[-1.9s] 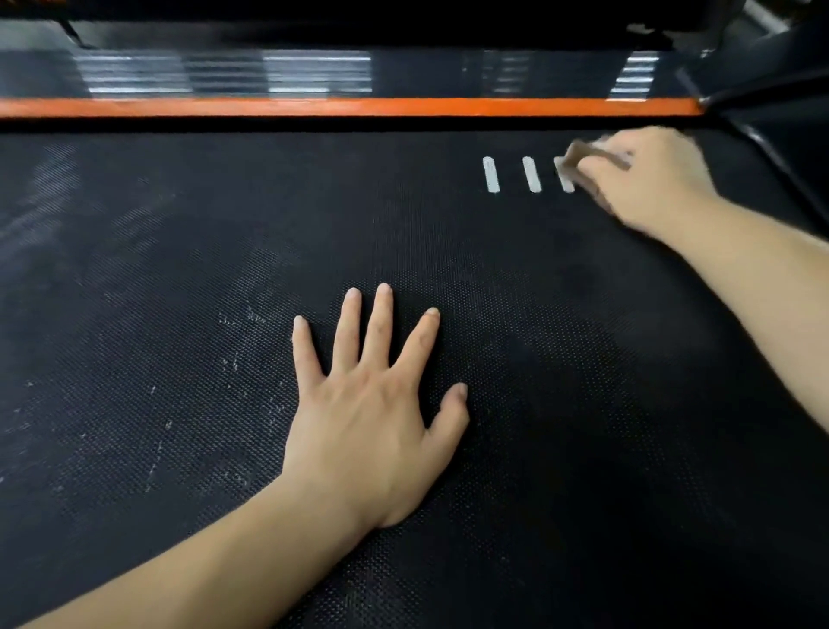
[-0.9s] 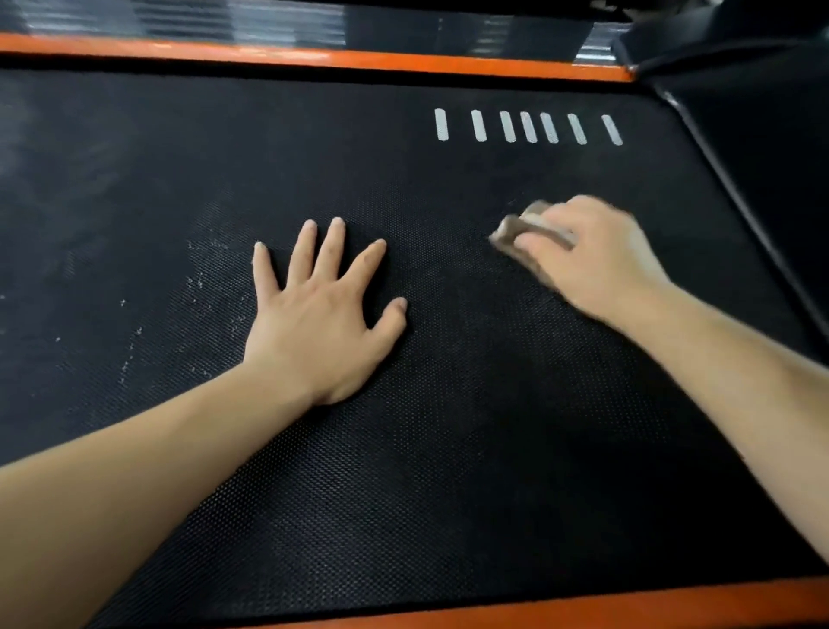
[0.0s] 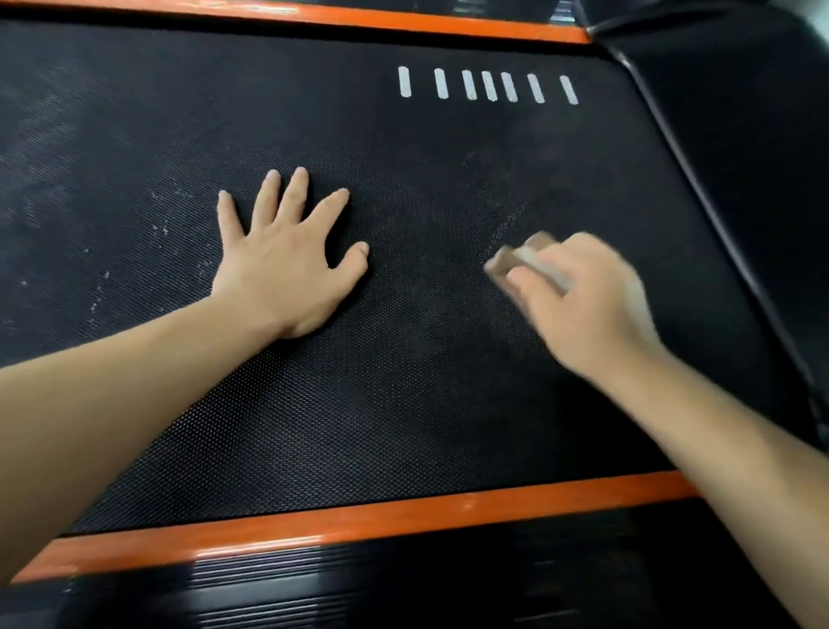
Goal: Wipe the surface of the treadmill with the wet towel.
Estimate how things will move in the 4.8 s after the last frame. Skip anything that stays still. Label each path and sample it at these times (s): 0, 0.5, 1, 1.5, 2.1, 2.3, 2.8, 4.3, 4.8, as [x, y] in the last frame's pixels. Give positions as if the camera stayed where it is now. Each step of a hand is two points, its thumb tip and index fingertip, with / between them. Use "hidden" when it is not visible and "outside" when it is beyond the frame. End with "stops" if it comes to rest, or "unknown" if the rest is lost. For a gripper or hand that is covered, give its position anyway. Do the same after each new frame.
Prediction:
folded brown and white towel: [523, 265] [528, 349] [605, 341] [591, 416] [601, 296] [600, 264] [554, 217] [521, 128] [565, 61]
left hand: [362, 241]/[339, 190] [360, 242]/[338, 189] [359, 241]/[340, 197] [400, 258]/[365, 228] [439, 268]/[417, 213] [438, 266]/[415, 212] [438, 267]/[416, 213] [471, 219]/[440, 178] [481, 225]/[446, 168]
right hand: [517, 265]/[529, 274] [518, 356]/[521, 356] [596, 343]/[600, 350] [580, 431]/[587, 436] [599, 299]/[588, 295] [601, 259]/[590, 262] [550, 215]/[545, 219] [520, 129]/[519, 128] [565, 54]/[571, 59]

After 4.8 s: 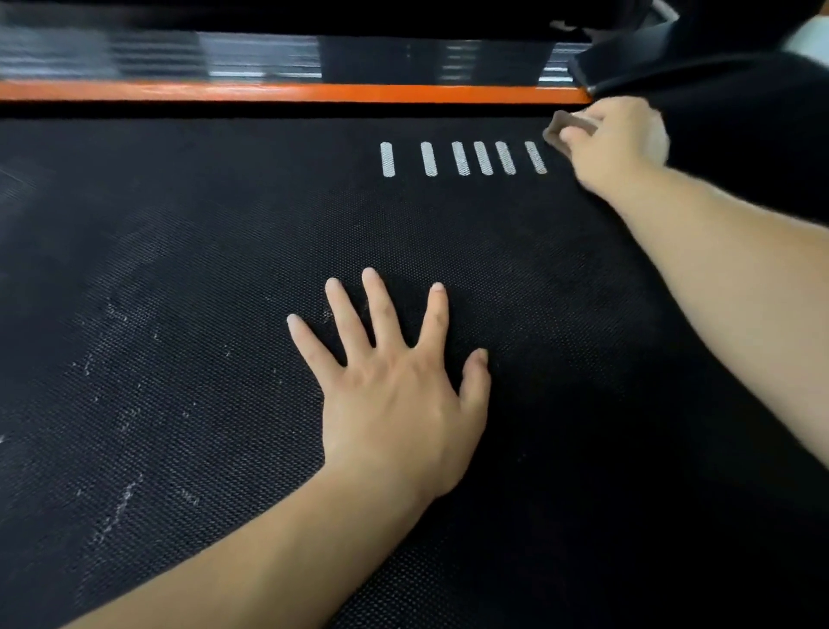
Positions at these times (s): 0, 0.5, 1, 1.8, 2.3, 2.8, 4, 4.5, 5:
folded brown and white towel: [567, 130] [549, 131] [615, 126] [612, 165] [640, 200] [653, 234] [686, 387] [768, 380] [775, 504]
left hand: [481, 347]/[436, 271] [479, 347]/[433, 276] [484, 349]/[435, 277] [485, 348]/[435, 276] [483, 348]/[434, 278] [481, 348]/[434, 281] [479, 348]/[430, 284] stops
right hand: [566, 123]/[574, 126] [546, 128]/[553, 127] [615, 122]/[627, 127] [613, 163]/[621, 161] [642, 196]/[652, 192] [661, 232]/[671, 226] [682, 398]/[684, 400] [769, 380]/[776, 386] [775, 530]/[767, 522]

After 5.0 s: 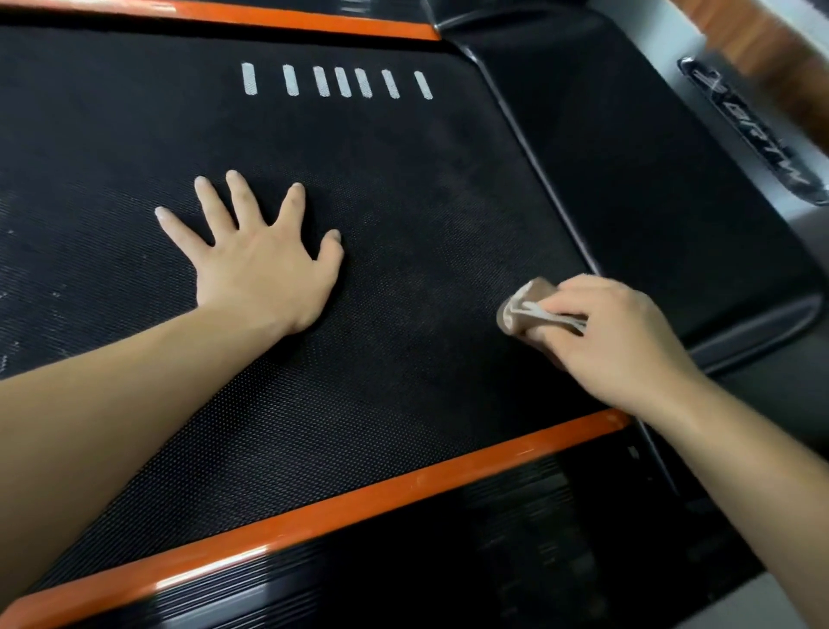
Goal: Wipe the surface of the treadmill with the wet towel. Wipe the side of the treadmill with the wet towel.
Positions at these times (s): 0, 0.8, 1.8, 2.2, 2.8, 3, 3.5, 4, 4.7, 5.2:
folded brown and white towel: [531, 311] [505, 372] outside outside hidden hidden hidden hidden hidden hidden
left hand: [332, 231]/[289, 187] [307, 256]/[283, 216] outside unknown
right hand: [530, 327]/[528, 325] [491, 380]/[499, 359] outside unknown

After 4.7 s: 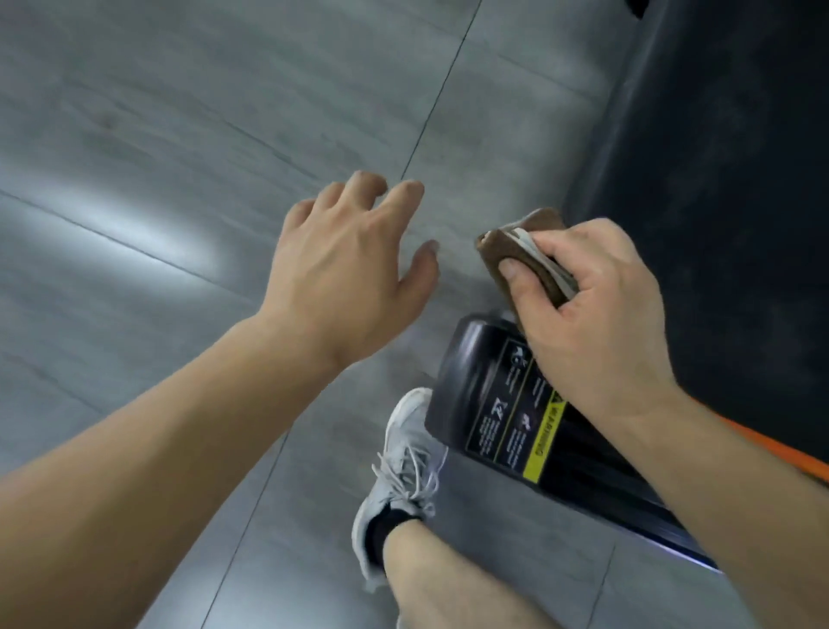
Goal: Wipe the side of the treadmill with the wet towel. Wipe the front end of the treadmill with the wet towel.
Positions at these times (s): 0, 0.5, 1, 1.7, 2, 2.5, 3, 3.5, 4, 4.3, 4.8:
folded brown and white towel: [523, 255] outside outside outside outside outside outside outside outside outside outside
left hand: [431, 242]/[410, 196] outside outside outside outside outside outside outside outside outside outside
right hand: [515, 263]/[519, 249] outside outside outside outside outside outside outside outside outside outside

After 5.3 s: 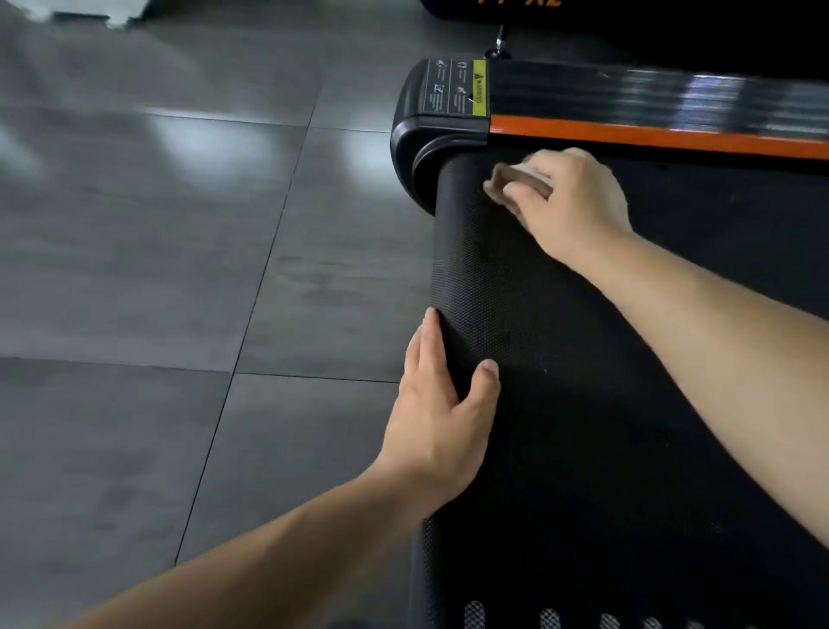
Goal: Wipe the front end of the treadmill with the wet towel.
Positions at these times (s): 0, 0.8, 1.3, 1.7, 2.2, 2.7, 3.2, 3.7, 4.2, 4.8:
folded brown and white towel: [516, 182] [483, 304] [524, 326] [471, 322] [433, 316] [423, 238] [425, 294] [438, 412] [479, 574] [435, 542]
left hand: [486, 356]/[432, 299] [458, 391]/[430, 340] [454, 428]/[431, 359] [458, 429]/[426, 365] [450, 425]/[438, 367] [452, 420]/[437, 375] [453, 432]/[428, 373] [419, 445]/[443, 416] [423, 391]/[482, 418] [438, 394]/[473, 431]
right hand: [505, 178]/[509, 172] [472, 320]/[481, 301] [517, 327]/[522, 309] [458, 333]/[464, 312] [421, 335]/[418, 320] [414, 247]/[417, 235] [413, 302]/[417, 292] [429, 428]/[443, 405] [476, 604]/[474, 560] [419, 578]/[431, 524]

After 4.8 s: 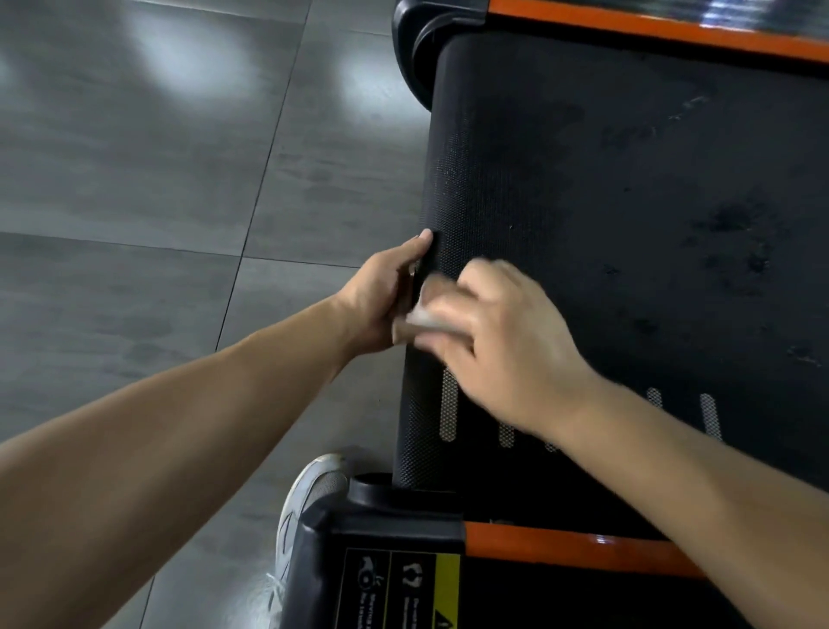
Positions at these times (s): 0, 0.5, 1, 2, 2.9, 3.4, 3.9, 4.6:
folded brown and white towel: [425, 316] [507, 356] [546, 407] [539, 282] [578, 125] [542, 111] [558, 38] [620, 39]
left hand: [430, 237]/[458, 266] [460, 196]/[445, 173] [463, 185]/[440, 163] [476, 177]/[453, 139] [491, 179]/[483, 130] [494, 183]/[484, 128] [498, 181]/[485, 129] [497, 184]/[492, 130]
right hand: [412, 330]/[422, 312] [504, 361]/[506, 352] [543, 409]/[546, 407] [529, 297]/[547, 297] [565, 132]/[573, 140] [532, 122]/[545, 129] [549, 31]/[558, 33] [610, 39]/[621, 39]

